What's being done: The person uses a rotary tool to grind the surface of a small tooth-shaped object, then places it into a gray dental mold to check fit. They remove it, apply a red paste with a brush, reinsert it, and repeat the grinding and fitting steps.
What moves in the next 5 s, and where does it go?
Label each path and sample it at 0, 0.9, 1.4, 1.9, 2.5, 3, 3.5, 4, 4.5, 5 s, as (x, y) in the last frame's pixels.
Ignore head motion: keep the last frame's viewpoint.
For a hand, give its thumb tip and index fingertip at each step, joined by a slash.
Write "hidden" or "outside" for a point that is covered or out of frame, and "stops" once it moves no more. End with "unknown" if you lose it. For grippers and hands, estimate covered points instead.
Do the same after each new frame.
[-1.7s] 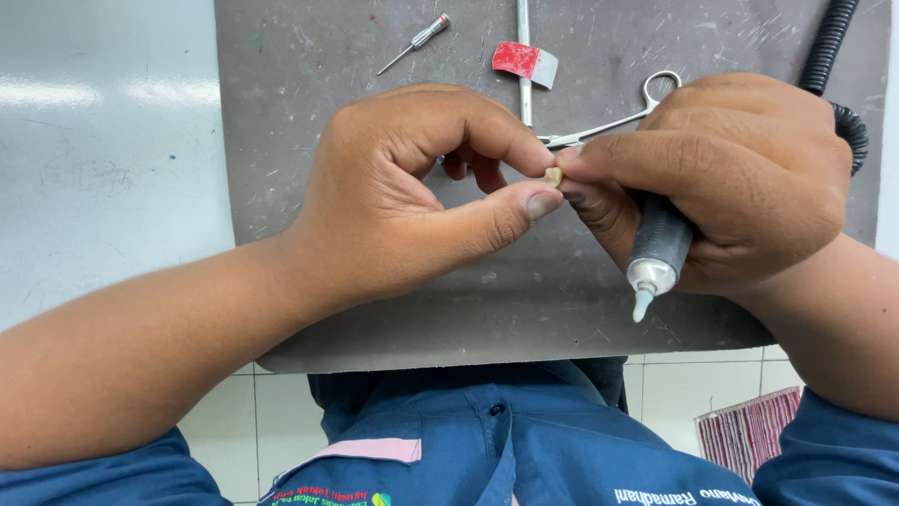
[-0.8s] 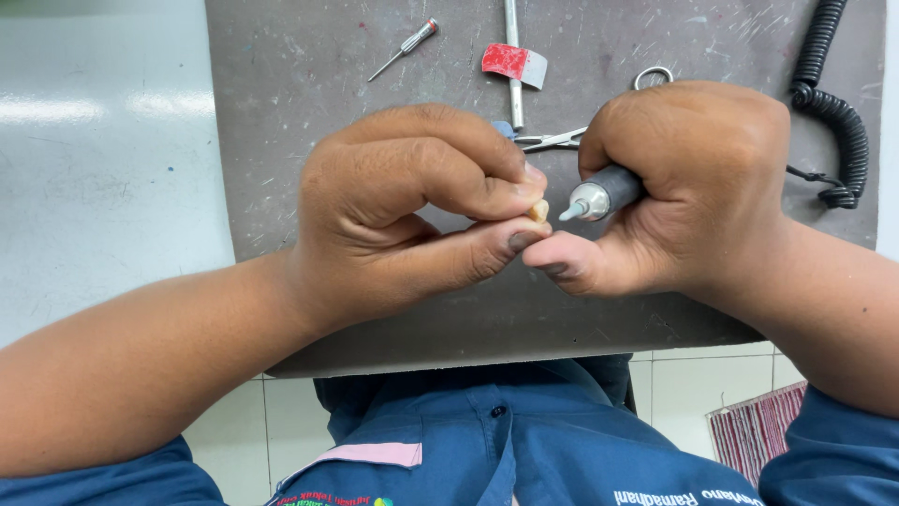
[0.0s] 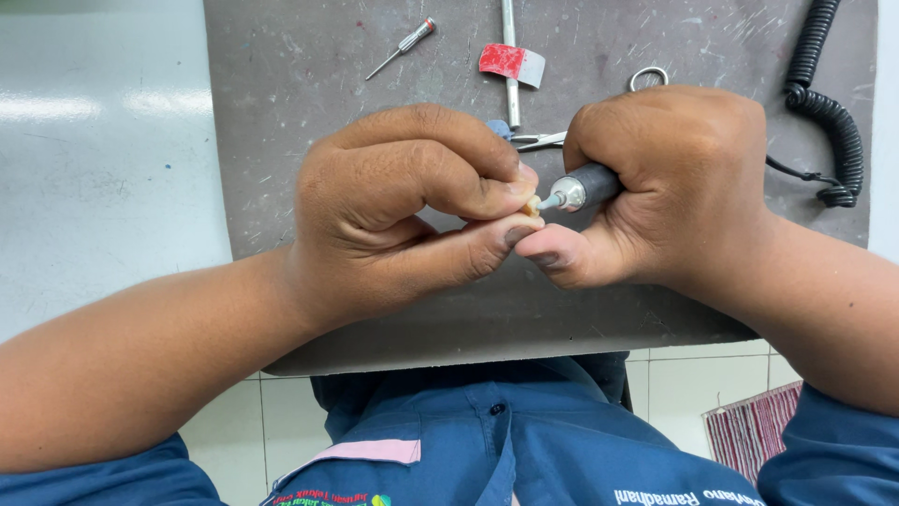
left hand: (514, 231)/(501, 214) (514, 238)/(501, 221) (519, 242)/(502, 221) (518, 242)/(497, 226) (516, 254)/(507, 227) (514, 250)/(499, 228) (515, 247)/(498, 225) (519, 242)/(500, 225) (526, 241)/(500, 225) (528, 239)/(498, 223)

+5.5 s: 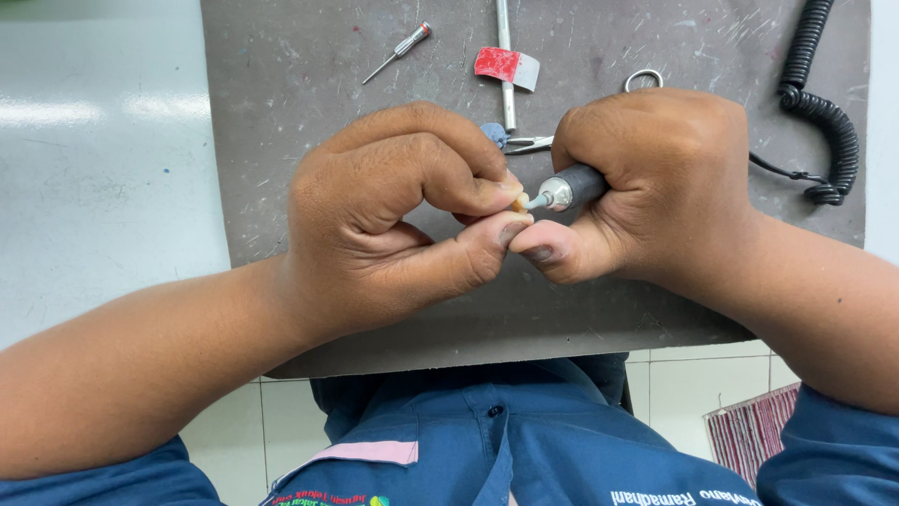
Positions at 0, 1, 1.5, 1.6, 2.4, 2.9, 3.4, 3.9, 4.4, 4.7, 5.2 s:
small ivory tooth crown: (520, 202) (522, 208) (519, 204) (521, 204) (524, 205) (521, 202) (485, 127) (463, 97) (467, 98) (453, 77) (474, 118)
black corded rotary tool: (590, 180) (596, 177) (591, 178) (592, 174) (591, 180) (590, 176) (676, 31) (643, 16) (672, 31) stops
blue-gray dental mold: (490, 134) (490, 134) (490, 134) (490, 134) (490, 134) (490, 134) (490, 134) (490, 134) (490, 134) (481, 118) (436, 145)
left hand: (515, 230)/(484, 213) (510, 235)/(484, 218) (504, 233)/(482, 214) (506, 235)/(484, 217) (509, 237)/(487, 215) (510, 233)/(487, 214) (466, 148)/(468, 150) (464, 124)/(441, 117) (458, 117)/(439, 105) (455, 102)/(439, 94) (476, 127)/(470, 103)
right hand: (507, 252)/(591, 182) (512, 265)/(592, 179) (506, 265)/(586, 179) (511, 266)/(595, 176) (508, 258)/(586, 187) (507, 255)/(592, 185) (601, 48)/(648, 57) (604, 36)/(632, 9) (504, 165)/(502, 110) (512, 141)/(508, 99) (494, 187)/(501, 122)

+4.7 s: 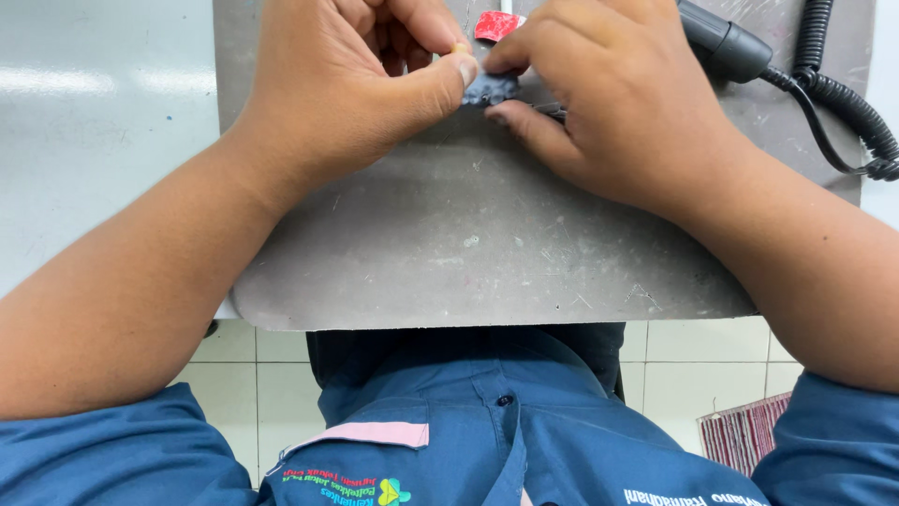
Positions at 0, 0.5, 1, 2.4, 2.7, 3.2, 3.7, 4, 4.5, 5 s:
small ivory tooth crown: (461, 49) (479, 87) (485, 114) (515, 83) (540, 85) (533, 138) (527, 158) (518, 153) (529, 114) (565, 114)
blue-gray dental mold: (486, 89) (441, 106) (441, 106) (441, 106) (467, 116) (474, 91) (483, 108) (476, 106) (492, 82) (512, 86)
left hand: (462, 74)/(447, 66) (481, 97)/(476, 72) (489, 115)/(493, 50) (461, 122)/(485, 56) (463, 144)/(471, 111) (461, 58)/(479, 37) (488, 84)/(493, 67) (478, 82)/(485, 69) (432, 54)/(465, 40) (503, 160)/(491, 27)
right hand: (515, 118)/(513, 75) (495, 161)/(505, 96) (501, 131)/(512, 107) (515, 93)/(531, 68) (540, 95)/(562, 65) (546, 147)/(545, 124) (545, 165)/(544, 147) (537, 152)/(531, 143) (515, 176)/(556, 89) (549, 170)/(589, 81)

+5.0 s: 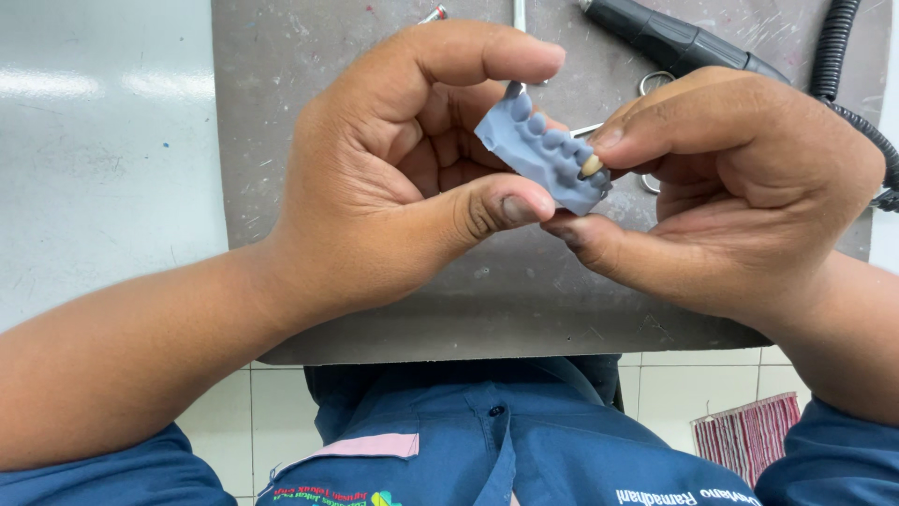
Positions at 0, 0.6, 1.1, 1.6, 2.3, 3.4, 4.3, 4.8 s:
small ivory tooth crown: (591, 166) (587, 167) (572, 168) (585, 167) (589, 209) (582, 222) (590, 221) (597, 219)
blue-gray dental mold: (545, 152) (540, 155) (527, 159) (534, 158) (544, 191) (574, 194) (567, 194) (554, 191)
left hand: (534, 227)/(525, 89) (536, 211)/(524, 87) (527, 209)/(508, 101) (527, 205)/(509, 95) (544, 246)/(531, 140) (528, 228)/(527, 209) (534, 233)/(537, 182) (544, 241)/(549, 140)
right hand: (571, 220)/(620, 135) (568, 240)/(617, 144) (563, 231)/(601, 153) (564, 235)/(627, 125) (542, 256)/(593, 202) (589, 264)/(637, 191) (585, 240)/(630, 193) (613, 232)/(634, 180)

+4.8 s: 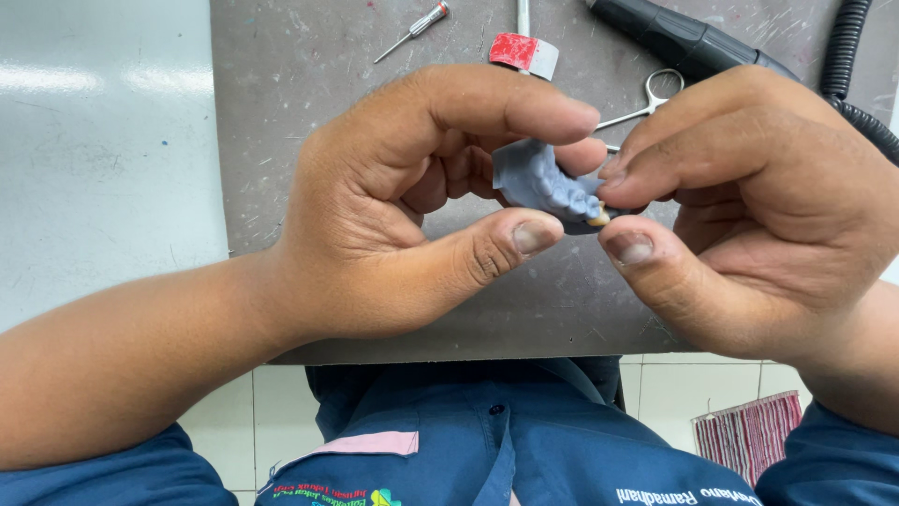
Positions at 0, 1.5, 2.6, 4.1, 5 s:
small ivory tooth crown: (598, 216) (604, 215) (529, 261) (592, 214) (584, 212)
blue-gray dental mold: (555, 188) (558, 189) (560, 237) (556, 174) (545, 180)
left hand: (545, 239)/(551, 137) (550, 242)/(552, 130) (519, 269)/(593, 150) (558, 245)/(584, 82) (547, 239)/(560, 103)
right hand: (614, 230)/(636, 178) (651, 194)/(619, 188) (562, 333)/(602, 313) (621, 209)/(600, 196) (618, 199)/(595, 210)

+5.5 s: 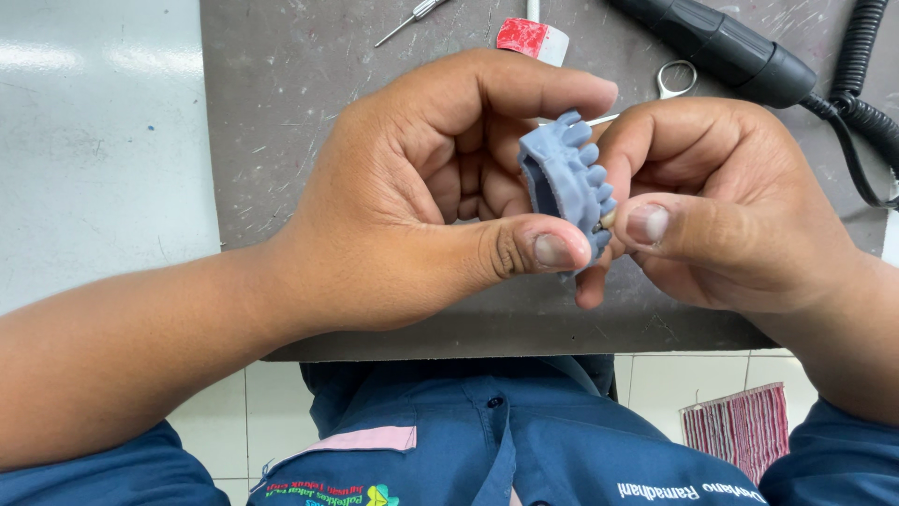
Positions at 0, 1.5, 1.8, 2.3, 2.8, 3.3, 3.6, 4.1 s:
small ivory tooth crown: (607, 219) (607, 241) (612, 221) (605, 225) (606, 218) (610, 218) (617, 214) (602, 159)
blue-gray dental mold: (566, 183) (577, 194) (573, 183) (570, 185) (569, 179) (570, 181) (572, 178) (554, 148)
left hand: (573, 248)/(592, 98) (586, 270)/(609, 123) (577, 243)/(601, 103) (580, 249)/(601, 107) (576, 242)/(592, 107) (571, 242)/(589, 107) (578, 236)/(588, 100) (556, 214)/(531, 88)
right hand: (639, 207)/(609, 213) (635, 242)/(613, 227) (646, 200)/(608, 206) (636, 206)/(613, 207) (634, 199)/(610, 192) (641, 196)/(623, 203) (649, 189)/(627, 202) (624, 256)/(662, 127)

